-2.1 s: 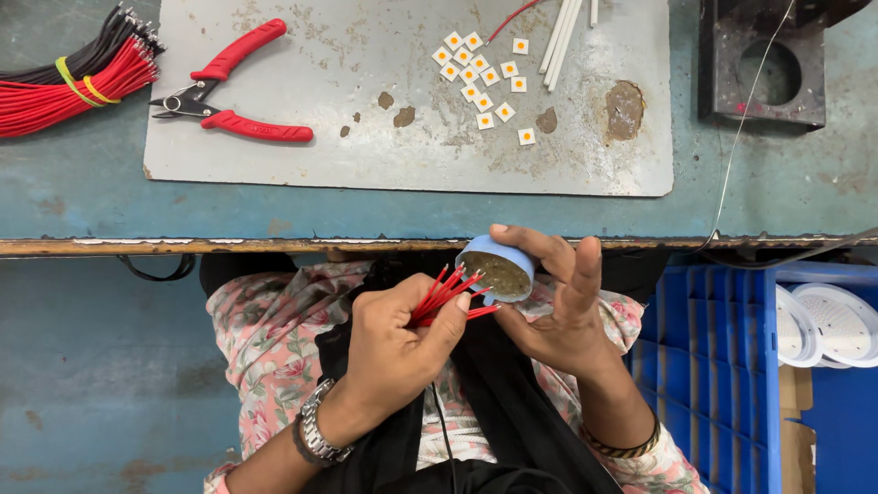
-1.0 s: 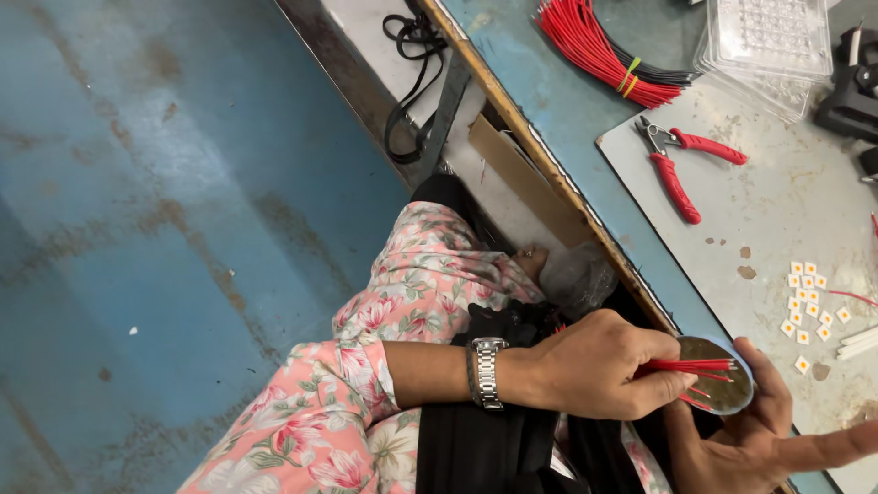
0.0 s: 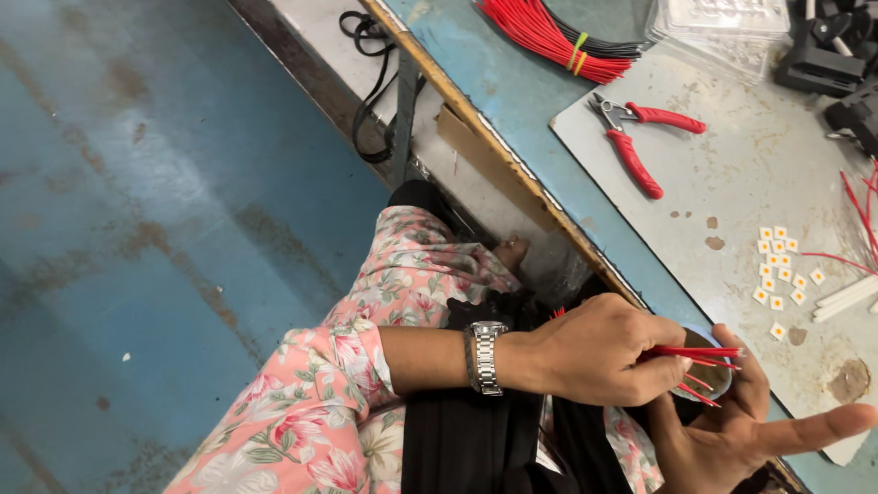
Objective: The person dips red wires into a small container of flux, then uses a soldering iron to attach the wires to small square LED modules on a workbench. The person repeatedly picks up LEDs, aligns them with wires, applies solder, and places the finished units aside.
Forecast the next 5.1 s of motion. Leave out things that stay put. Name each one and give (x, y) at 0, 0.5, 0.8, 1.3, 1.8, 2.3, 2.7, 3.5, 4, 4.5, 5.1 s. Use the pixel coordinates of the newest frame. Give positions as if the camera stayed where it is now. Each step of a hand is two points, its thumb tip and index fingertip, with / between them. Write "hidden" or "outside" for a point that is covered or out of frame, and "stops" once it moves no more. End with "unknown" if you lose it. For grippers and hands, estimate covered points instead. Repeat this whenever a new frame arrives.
handful of red wires: (672, 355) (680, 361) (681, 359) (655, 354) (661, 358) (662, 353) (658, 356) (668, 353) (659, 353) (653, 361) (647, 361)
small blue flux container: (697, 364) (703, 366) (702, 370) (703, 372) (705, 376) (709, 378) (706, 380) (712, 378) (715, 378) (705, 379) (703, 378)
left hand: (676, 368)/(671, 365) (686, 370)/(675, 366) (690, 368)/(674, 367) (674, 361)/(648, 370) (680, 366)/(652, 375) (686, 364)/(649, 370) (682, 367)/(646, 368) (695, 369)/(657, 367) (677, 369)/(658, 368) (667, 375)/(656, 370) (661, 375)/(649, 370)
right hand: (648, 371)/(845, 417) (660, 375)/(856, 419) (662, 378)/(865, 425) (652, 384)/(851, 422) (653, 387)/(853, 428) (662, 391)/(858, 433) (656, 393)/(856, 436) (665, 389)/(863, 436) (666, 389)/(866, 436) (652, 391)/(845, 430) (648, 389)/(840, 427)

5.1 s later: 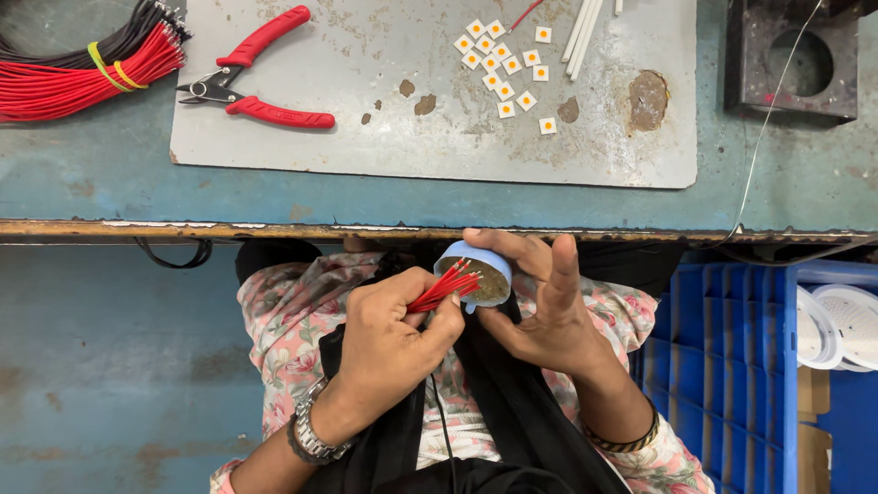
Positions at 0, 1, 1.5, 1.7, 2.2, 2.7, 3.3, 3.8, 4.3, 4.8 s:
handful of red wires: (434, 295) (430, 294) (426, 291) (428, 291) (428, 292) (398, 289) (397, 285) (401, 292) (412, 292) (417, 289)
left hand: (452, 297)/(445, 298) (448, 297)/(442, 306) (446, 293)/(434, 305) (448, 294)/(436, 303) (448, 295)/(438, 307) (423, 293)/(417, 302) (420, 286)/(410, 296) (436, 292)/(437, 297) (441, 292)/(440, 290) (440, 286)/(431, 296)
right hand: (473, 301)/(572, 241) (476, 296)/(573, 234) (468, 303)/(565, 247) (468, 302)/(568, 244) (475, 297)/(570, 233) (481, 294)/(583, 240) (484, 297)/(576, 246) (484, 295)/(582, 240) (487, 308)/(586, 195) (479, 310)/(571, 209)

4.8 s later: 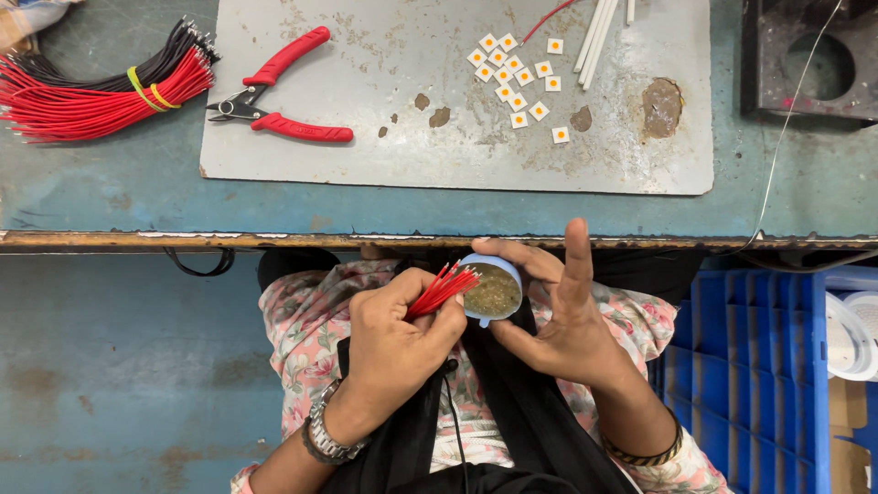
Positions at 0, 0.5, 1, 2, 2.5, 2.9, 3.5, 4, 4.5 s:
handful of red wires: (432, 298) (434, 297) (426, 294) (431, 294) (418, 292) (248, 282) (376, 146) (361, 144) (366, 151)
small blue flux container: (487, 288) (483, 291) (487, 283) (487, 287) (489, 285) (669, 165) (679, 86) (678, 56) (678, 56)
pile of square white LED modules: (512, 78) (512, 78) (512, 78) (512, 78) (512, 78) (512, 78) (512, 78) (509, 103) (522, 112)
left hand: (455, 294)/(445, 304) (460, 291)/(448, 301) (451, 295)/(444, 304) (456, 294)/(443, 306) (450, 295)/(447, 300) (270, 275)/(265, 277) (429, 157)/(426, 139) (438, 160)/(428, 138) (441, 169)/(431, 161)
right hand: (493, 318)/(584, 219) (489, 321)/(577, 224) (494, 312)/(584, 214) (491, 313)/(577, 224) (497, 314)/(582, 220) (634, 205)/(847, 103) (653, 70)/(652, 32) (525, 136)/(479, 97) (523, 155)/(492, 125)

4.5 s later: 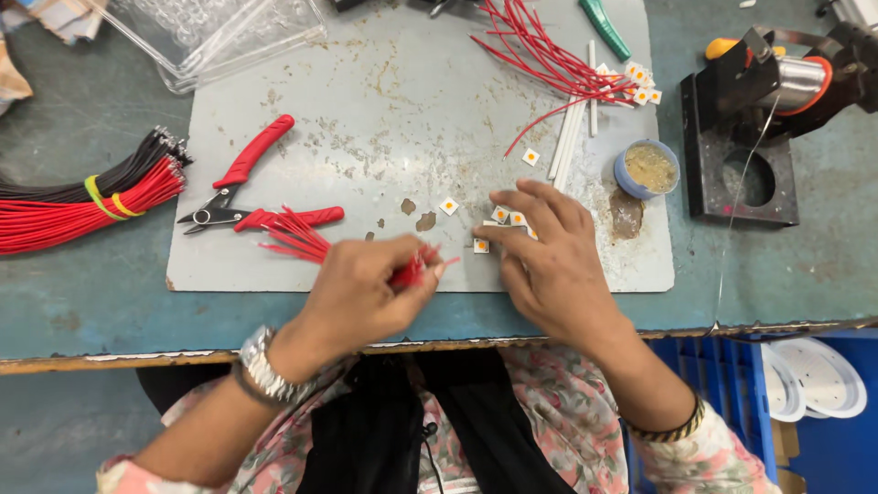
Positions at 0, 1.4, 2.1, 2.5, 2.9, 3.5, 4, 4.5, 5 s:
handful of red wires: (357, 258) (425, 272) (438, 253) (439, 254) (415, 276) (372, 293) (367, 296) stops
blue soldering iron: hidden hidden hidden hidden hidden outside outside (796, 320) (836, 282)
pile of square white LED modules: (510, 220) (519, 230) (520, 216) (519, 241) stops
left hand: (433, 275)/(424, 266) (483, 287)/(467, 269) (495, 276)/(481, 249) (495, 268)/(474, 253) (476, 294)/(467, 273) (443, 308)/(438, 298) (441, 314)/(432, 306) (438, 313)/(430, 302) (447, 321)/(436, 308)
right hand: (511, 258)/(482, 231) (518, 276)/(525, 266) (538, 242)/(539, 234) (643, 195)/(639, 203) (860, 185)/(862, 172) outside outside (840, 315)/(805, 307) (858, 264)/(834, 267)

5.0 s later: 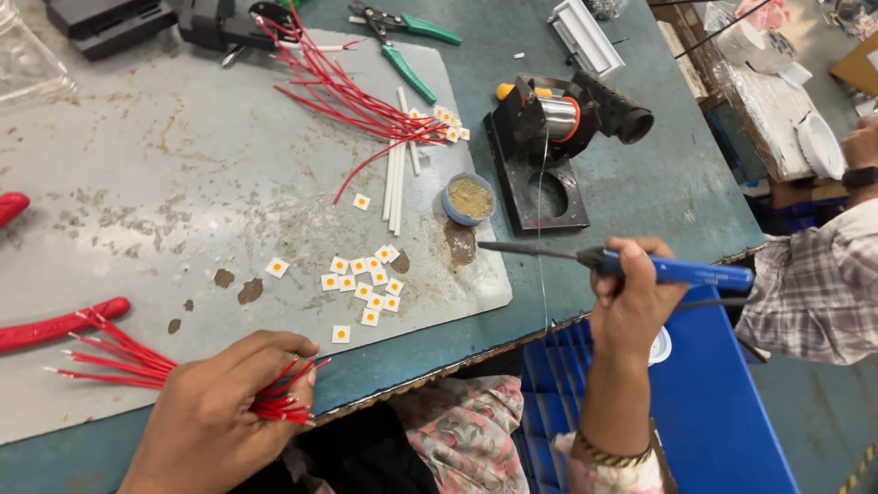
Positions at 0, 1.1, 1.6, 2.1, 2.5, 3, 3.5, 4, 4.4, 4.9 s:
handful of red wires: (192, 381) (194, 378) (211, 376) (236, 348) (237, 349) (238, 350) (232, 352) (225, 354) stops
blue soldering iron: (620, 262) (606, 251) (599, 267) (553, 292) (516, 323) (492, 329) (485, 338) (495, 329) (490, 328) (483, 294)
left hand: (309, 384)/(294, 374) (313, 378)/(305, 357) (306, 387)/(307, 351) (327, 369)/(333, 330) (327, 374)/(335, 329) (327, 371)/(328, 333) (323, 375)/(327, 332) (322, 373)/(319, 345) stops
right hand: (629, 246)/(616, 251) (626, 232)/(609, 238) (619, 250)/(601, 260) (582, 275)/(561, 285) (520, 308)/(526, 311) (473, 325)/(502, 331) (450, 325)/(458, 321) (472, 316)/(474, 308) (449, 320)/(451, 313) (430, 301)/(433, 296)

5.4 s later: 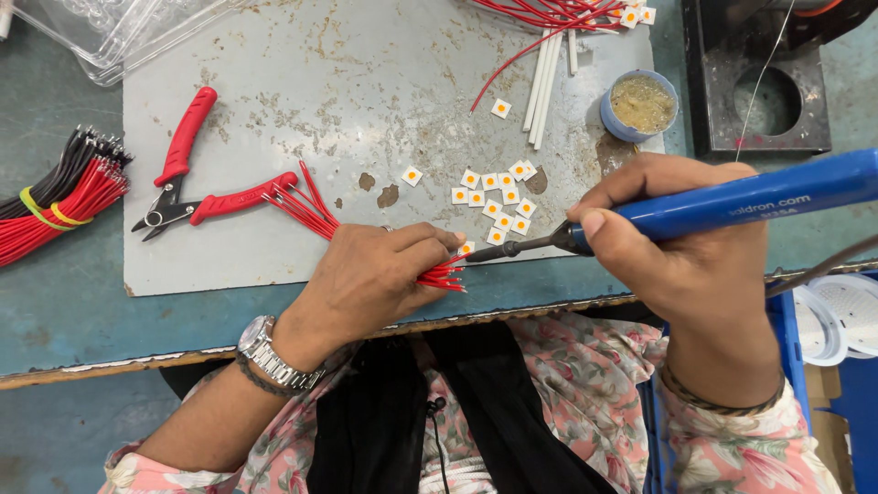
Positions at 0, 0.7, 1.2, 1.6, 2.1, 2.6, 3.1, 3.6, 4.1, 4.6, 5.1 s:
handful of red wires: (362, 250) (361, 250) (361, 250) (362, 250) (309, 239) (311, 236) (339, 237) (290, 242) (315, 250) (328, 252) (336, 248)
blue soldering iron: (645, 222) (621, 205) (639, 202) (654, 220) (675, 230) (529, 220) (499, 210) (479, 136) (489, 175) (477, 177) (470, 180)
square white LED module: (465, 248) (465, 248) (465, 248) (465, 248) (393, 185) (387, 160) (432, 202) (344, 146) hidden hidden hidden
left hand: (441, 285)/(443, 257) (443, 286)/(446, 255) (441, 287)/(444, 256) (442, 288)/(445, 257) (383, 223)/(374, 215) (377, 213)/(375, 195) (405, 241)/(406, 217) (361, 200)/(354, 181) (398, 243)/(392, 222) (412, 267)/(403, 245) (420, 269)/(418, 239)
right hand: (590, 215)/(590, 211) (558, 214)/(561, 207) (580, 200)/(583, 193) (621, 218)/(616, 211) (699, 271)/(702, 222) (509, 253)/(512, 238) (476, 255)/(486, 228) (462, 201)/(460, 153) (462, 220)/(473, 188) (455, 229)/(463, 190) (455, 230)/(455, 194)

